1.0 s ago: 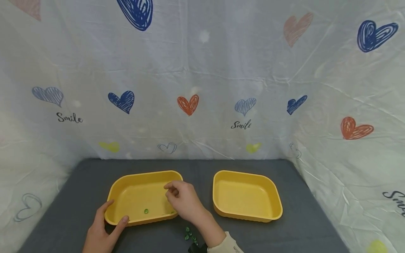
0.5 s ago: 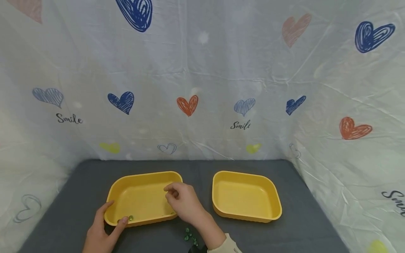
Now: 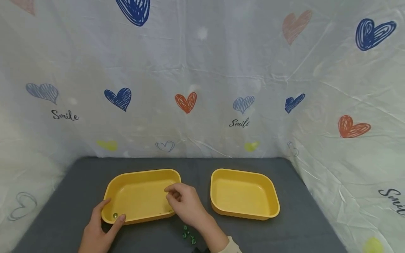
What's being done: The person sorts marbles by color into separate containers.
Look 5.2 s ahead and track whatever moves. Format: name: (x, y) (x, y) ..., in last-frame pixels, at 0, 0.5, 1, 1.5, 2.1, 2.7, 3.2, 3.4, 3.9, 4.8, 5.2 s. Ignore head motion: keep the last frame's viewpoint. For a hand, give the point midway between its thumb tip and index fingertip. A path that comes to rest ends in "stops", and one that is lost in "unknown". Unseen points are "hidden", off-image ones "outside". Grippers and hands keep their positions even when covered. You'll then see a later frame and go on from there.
green glass marble: (185, 228) (185, 228) (185, 228) (185, 228) (184, 227) (185, 220) (185, 215) (183, 215) (180, 205) (164, 189) (116, 214)
right hand: (163, 194) (171, 210) (179, 220) (183, 224) (182, 227) (181, 221) (181, 217) (180, 216) (176, 205) (161, 191) (161, 191)

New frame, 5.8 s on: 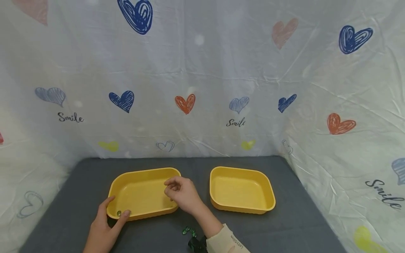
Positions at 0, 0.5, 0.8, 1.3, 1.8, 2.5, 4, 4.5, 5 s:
green glass marble: (188, 229) (188, 229) (188, 229) (188, 229) (188, 229) (187, 227) (186, 225) (185, 210) (176, 192)
right hand: (163, 188) (163, 188) (163, 190) (171, 201) (179, 217) (183, 227) (183, 226) (182, 211) (174, 193)

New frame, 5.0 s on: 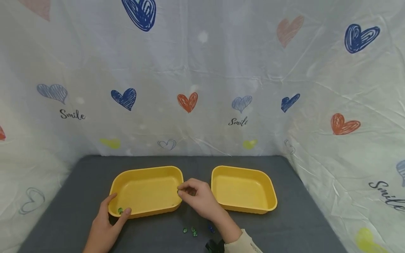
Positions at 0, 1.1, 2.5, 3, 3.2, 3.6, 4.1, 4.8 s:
green glass marble: (178, 190) (156, 208) hidden hidden hidden hidden hidden hidden
right hand: (175, 192) (166, 187) (164, 188) (167, 199) (171, 205) (177, 217) (181, 226) (180, 232)

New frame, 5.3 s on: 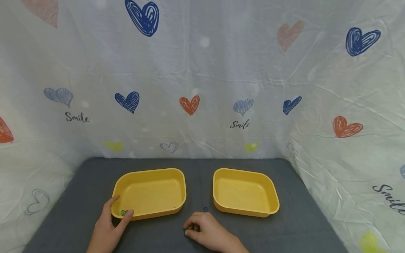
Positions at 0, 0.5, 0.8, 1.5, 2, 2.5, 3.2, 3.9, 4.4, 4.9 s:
green glass marble: (186, 231) (187, 223) (187, 214) (172, 195) (168, 195) (143, 210) hidden hidden hidden hidden
right hand: (181, 233) (183, 226) (182, 215) (169, 197) (166, 197) (167, 196) (167, 195) (168, 195) (171, 202) (180, 221)

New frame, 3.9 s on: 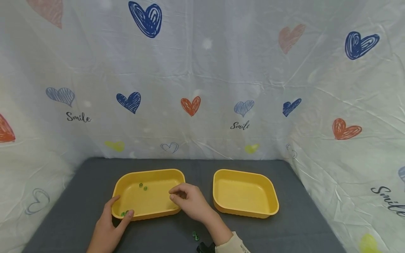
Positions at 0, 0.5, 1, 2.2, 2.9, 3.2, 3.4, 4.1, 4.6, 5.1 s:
green glass marble: (194, 235) (194, 235) (194, 235) (195, 236) (192, 234) (191, 227) (189, 221) (175, 201) (150, 211) (150, 211)
right hand: (168, 196) (171, 203) (180, 221) (190, 239) (188, 236) (186, 228) (185, 222) (175, 203) (168, 195) (168, 195)

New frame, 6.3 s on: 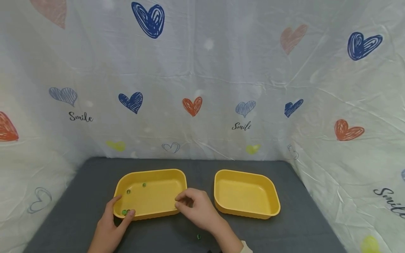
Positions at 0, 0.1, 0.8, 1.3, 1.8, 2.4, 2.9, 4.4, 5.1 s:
green glass marble: (199, 237) (199, 237) (199, 237) (199, 237) (199, 238) (198, 236) (197, 233) (170, 193) hidden
right hand: (173, 204) (174, 205) (182, 222) (191, 233) (194, 238) (195, 240) (194, 236) (167, 195) (163, 194)

